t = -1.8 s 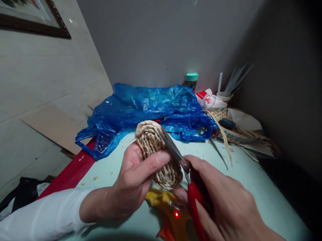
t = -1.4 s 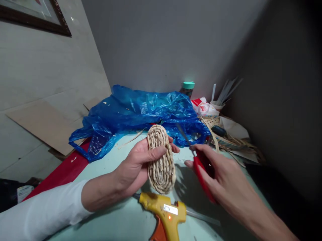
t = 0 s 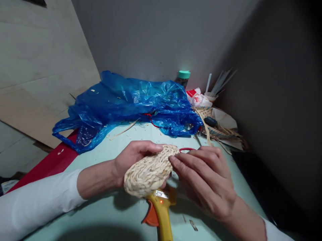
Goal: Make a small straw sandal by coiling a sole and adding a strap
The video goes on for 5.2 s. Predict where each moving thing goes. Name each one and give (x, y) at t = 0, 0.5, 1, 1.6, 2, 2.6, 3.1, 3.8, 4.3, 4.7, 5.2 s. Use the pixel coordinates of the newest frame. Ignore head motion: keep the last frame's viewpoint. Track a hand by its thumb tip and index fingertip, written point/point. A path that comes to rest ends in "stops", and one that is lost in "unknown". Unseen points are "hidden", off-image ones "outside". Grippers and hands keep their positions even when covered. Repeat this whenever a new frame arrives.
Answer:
coiled straw sole: (150, 171) (169, 140) (169, 149) (168, 146) (174, 158) (168, 171) (162, 155) (159, 147) (158, 153) (161, 154) (160, 155)
red-handled scissors: (185, 150) (185, 150) (185, 150) (185, 150) (185, 150) (185, 150) (180, 152) (184, 143) (185, 156) (180, 160) (180, 160)
left hand: (163, 146)/(178, 158) (174, 151)/(174, 152) (174, 157)/(175, 157) (171, 156)/(172, 156) (177, 170)/(180, 165) (175, 163)/(178, 163) (162, 143)/(164, 140) (156, 134)/(161, 125) (158, 137)/(160, 135) (161, 140)/(163, 138) (163, 143)/(165, 139)
right hand: (182, 168)/(172, 161) (179, 151)/(178, 157) (175, 159)/(182, 171) (183, 152)/(179, 164) (191, 144)/(189, 149) (185, 152)/(187, 167) (183, 156)/(180, 158) (185, 149)/(187, 138) (179, 172)/(179, 146) (173, 173)/(175, 150) (175, 170)/(176, 147)

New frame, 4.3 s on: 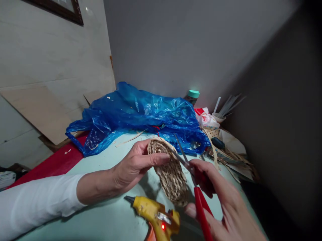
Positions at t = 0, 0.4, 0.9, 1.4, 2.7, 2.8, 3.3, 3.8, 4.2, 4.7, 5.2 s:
coiled straw sole: (169, 171) (171, 173) (171, 174) (170, 173) (160, 175) (161, 177) (182, 171) (185, 168) (184, 168) (178, 173) (180, 170)
red-handled scissors: (195, 179) (190, 183) (190, 182) (189, 180) (182, 177) (182, 175) (200, 173) stops
left hand: (171, 155)/(172, 152) (173, 158)/(174, 156) (176, 162)/(177, 158) (174, 161)/(173, 158) (162, 144)/(167, 154) (163, 144)/(168, 156) (171, 151)/(172, 159) (177, 166)/(172, 164) (176, 165)/(172, 164) (173, 159)/(164, 174) (177, 163)/(172, 173)
right hand: (187, 195)/(189, 167) (181, 195)/(185, 170) (183, 193)/(186, 168) (191, 188)/(186, 170) (185, 179)/(182, 170) (183, 178)/(179, 171) (183, 175)/(178, 177) (184, 176)/(178, 173) (185, 174)/(179, 178) (179, 181)/(181, 191) (181, 173)/(174, 175)

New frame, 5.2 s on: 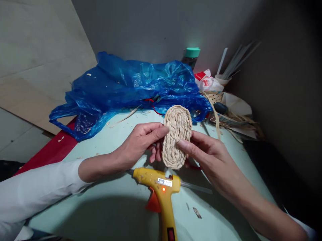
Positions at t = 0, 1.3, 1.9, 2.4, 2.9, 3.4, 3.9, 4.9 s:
coiled straw sole: (176, 137) (173, 128) (173, 136) (176, 133) (167, 137) (167, 141) (168, 138) (132, 103)
left hand: (173, 130)/(169, 143) (174, 136)/(170, 139) (177, 143)/(170, 148) (179, 140)/(176, 143) (180, 144)/(169, 148) (183, 146)/(169, 155) (181, 144)/(170, 153) (140, 102)/(138, 106)
right hand: (177, 140)/(171, 143) (190, 136)/(190, 153) (186, 145)/(191, 166) (195, 143)/(193, 158) (184, 154)/(183, 161) (182, 153)/(186, 168) (185, 156)/(184, 159) (196, 136)/(194, 143)

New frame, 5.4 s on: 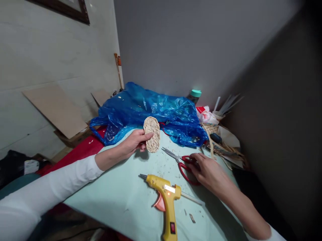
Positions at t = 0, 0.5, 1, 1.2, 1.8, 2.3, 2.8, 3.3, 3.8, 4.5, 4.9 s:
coiled straw sole: (151, 135) (154, 140) (160, 148) (159, 154) (164, 157) (166, 151) (167, 152) (162, 152) (166, 151) (162, 141) (168, 156)
red-handled scissors: (182, 163) (183, 157) (190, 152) (191, 152) (196, 153) stops
left hand: (155, 134)/(152, 140) (157, 142)/(153, 147) (158, 148)/(153, 155) (158, 151)/(157, 158) (160, 157)/(160, 165) (162, 153)/(160, 161) (161, 155)/(159, 161) (163, 145)/(162, 154) (162, 144)/(165, 154) (164, 149)/(165, 149) (153, 136)/(152, 135)
right hand: (191, 162)/(190, 162) (187, 162)/(187, 158) (194, 157)/(197, 155) (195, 156)/(197, 154) (182, 148)/(177, 145) (173, 148)/(170, 146) (174, 151)/(170, 148) (166, 148)/(166, 149) (170, 144)/(171, 149) (166, 150)/(167, 157) (174, 156)/(172, 156)

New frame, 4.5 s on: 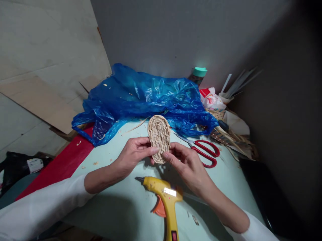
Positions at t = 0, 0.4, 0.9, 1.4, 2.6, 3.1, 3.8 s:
coiled straw sole: (159, 139) (167, 154) (167, 154) (165, 153) stops
yellow hot glue gun: (167, 194) (167, 194) (167, 194) (167, 194) (167, 194) (166, 194) (146, 187)
left hand: (161, 150)/(163, 148) (148, 133)/(147, 131) (157, 145)/(164, 138) (162, 142)/(168, 141) (162, 148)/(164, 134) (155, 138)/(160, 126) (150, 164)/(146, 166)
right hand: (163, 151)/(165, 159) (174, 155)/(172, 153) (174, 163)/(169, 153) (168, 163)/(167, 161) (179, 154)/(176, 143) (167, 221)/(172, 201) (150, 204)/(149, 193)

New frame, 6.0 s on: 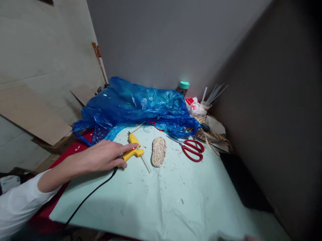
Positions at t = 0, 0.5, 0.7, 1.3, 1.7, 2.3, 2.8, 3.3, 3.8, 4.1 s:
blue plastic bag: (138, 110) (138, 110) (138, 110) (141, 107) (136, 102) (137, 105) (137, 102) stops
loose straw strip: (137, 129) (137, 129) (137, 129) (134, 122) (133, 117) (162, 102) (164, 107) (164, 107) hidden hidden
left hand: (128, 160)/(138, 146) (127, 141)/(133, 137) (134, 131)/(137, 129) (143, 123)/(142, 120) (143, 106)/(141, 108) (156, 92)/(160, 95) (161, 101)/(166, 104) (157, 105)/(160, 99) (160, 103)/(160, 99) (155, 109)/(159, 104)

